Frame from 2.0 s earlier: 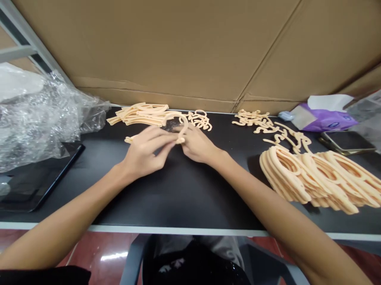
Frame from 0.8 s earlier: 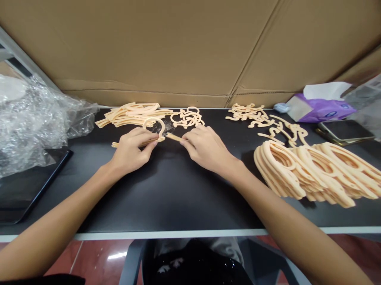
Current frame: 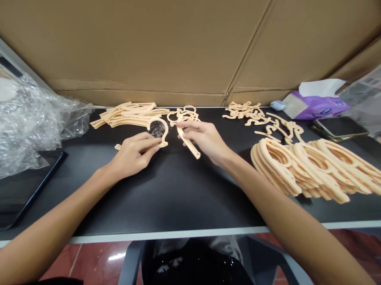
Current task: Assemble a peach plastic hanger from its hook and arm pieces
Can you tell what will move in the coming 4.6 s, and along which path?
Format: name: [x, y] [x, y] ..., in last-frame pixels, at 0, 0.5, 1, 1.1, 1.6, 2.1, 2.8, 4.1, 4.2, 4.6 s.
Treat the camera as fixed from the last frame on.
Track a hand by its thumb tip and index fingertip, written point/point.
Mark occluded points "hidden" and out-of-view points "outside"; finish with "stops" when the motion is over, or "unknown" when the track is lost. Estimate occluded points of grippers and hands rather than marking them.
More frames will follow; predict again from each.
peach plastic hanger hook: [163, 123] [163, 130] [173, 131] [173, 133] [176, 140] [177, 136] [178, 135] [168, 162] [167, 165] [163, 160]
peach plastic hanger arm: [140, 145] [144, 149] [146, 150] [145, 152] [146, 153] [145, 155] [147, 157] hidden hidden hidden
peach plastic hanger arm: [186, 141] [169, 137] [165, 135] [165, 135] [169, 136] [170, 137] [171, 138] [165, 138] stops
left hand: [158, 146]/[164, 143] [164, 154]/[168, 154] [163, 154]/[166, 154] [163, 154]/[165, 156] [166, 157]/[165, 159] [166, 156]/[165, 159] [167, 158]/[165, 162] [151, 157]/[158, 159] [152, 158]/[157, 160] [154, 148]/[158, 152]
right hand: [183, 136]/[174, 127] [168, 142]/[168, 146] [174, 143]/[174, 147] [173, 146]/[173, 149] [174, 154]/[174, 155] [174, 153]/[174, 154] [170, 153]/[173, 152] [174, 156]/[168, 163] [175, 156]/[168, 163] [172, 152]/[165, 154]

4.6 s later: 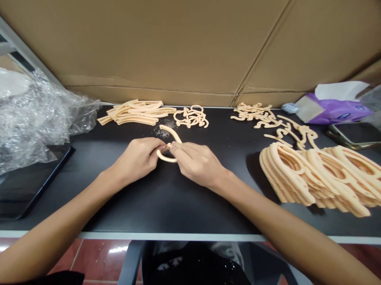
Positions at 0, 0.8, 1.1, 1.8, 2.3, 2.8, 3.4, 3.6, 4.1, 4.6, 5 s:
peach plastic hanger hook: [168, 159] [191, 132] [194, 129] [191, 132] [189, 135] [185, 137] [177, 142] [177, 141] [185, 142] [183, 134] [182, 132]
peach plastic hanger arm: hidden [167, 145] [168, 151] [159, 151] [160, 154] [159, 157] [154, 155] [155, 155] [151, 151] [148, 148] [149, 147]
peach plastic hanger arm: [175, 135] [176, 135] [177, 135] [176, 135] [176, 135] [175, 135] [174, 135] [175, 135] [175, 135] [180, 138] [187, 140]
left hand: [161, 147]/[164, 151] [155, 140]/[156, 140] [167, 149]/[171, 142] [164, 151]/[169, 154] [164, 153]/[170, 156] [162, 155]/[168, 161] [162, 154]/[165, 161] [166, 157]/[164, 159] [164, 151]/[164, 151] [167, 151]/[169, 149] [170, 151]/[170, 149]
right hand: [179, 152]/[171, 154] [182, 141]/[183, 147] [183, 140]/[183, 144] [179, 147]/[180, 149] [180, 153]/[179, 152] [180, 156]/[178, 155] [174, 153]/[172, 157] [175, 152]/[174, 155] [179, 151]/[179, 145] [182, 145]/[184, 145] [182, 145]/[180, 142]

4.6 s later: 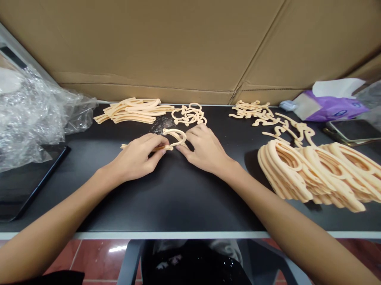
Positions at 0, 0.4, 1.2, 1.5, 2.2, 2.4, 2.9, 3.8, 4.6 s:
peach plastic hanger hook: [180, 133] [180, 131] [175, 122] [174, 119] [172, 123] [173, 125] [173, 133] [175, 143] [175, 139]
peach plastic hanger arm: [146, 147] [146, 146] [147, 146] [147, 145] [146, 146] [147, 147] [148, 148] [150, 154] [150, 157]
peach plastic hanger arm: [178, 137] [185, 138] [191, 140] [190, 138] [198, 133] [197, 133] [199, 136] [203, 141] [200, 140]
left hand: [165, 150]/[167, 148] [168, 150]/[168, 148] [167, 145]/[165, 143] [166, 144]/[164, 141] [165, 144]/[164, 141] [165, 146]/[166, 144] [168, 149]/[170, 148] [171, 159]/[175, 158] [172, 156]/[175, 157]
right hand: [180, 144]/[182, 144] [180, 144]/[178, 141] [188, 134]/[179, 118] [189, 132]/[180, 126] [183, 139]/[182, 133] [184, 143]/[182, 139] [183, 149]/[180, 142] [183, 156]/[179, 151] [181, 155]/[181, 148]

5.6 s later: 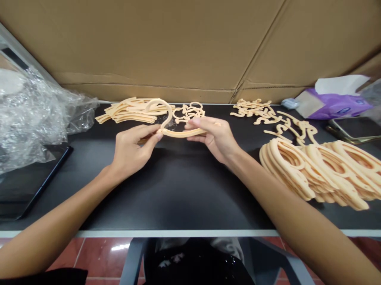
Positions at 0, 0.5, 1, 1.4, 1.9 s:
peach plastic hanger hook: [166, 105] [172, 113] [175, 120] [187, 127] [186, 127]
peach plastic hanger arm: [141, 140] [146, 145] [154, 152] [164, 154] [161, 156]
peach plastic hanger arm: [189, 133] [192, 154] [197, 155] [206, 153] [208, 152]
left hand: [164, 136]/[165, 130] [171, 141]/[164, 137] [172, 148]/[172, 147] [172, 156]/[180, 150] [189, 180]/[196, 168]
right hand: [191, 120]/[190, 123] [190, 128]/[190, 132] [184, 152]/[183, 154] [191, 148]/[190, 149] [201, 182]/[201, 165]

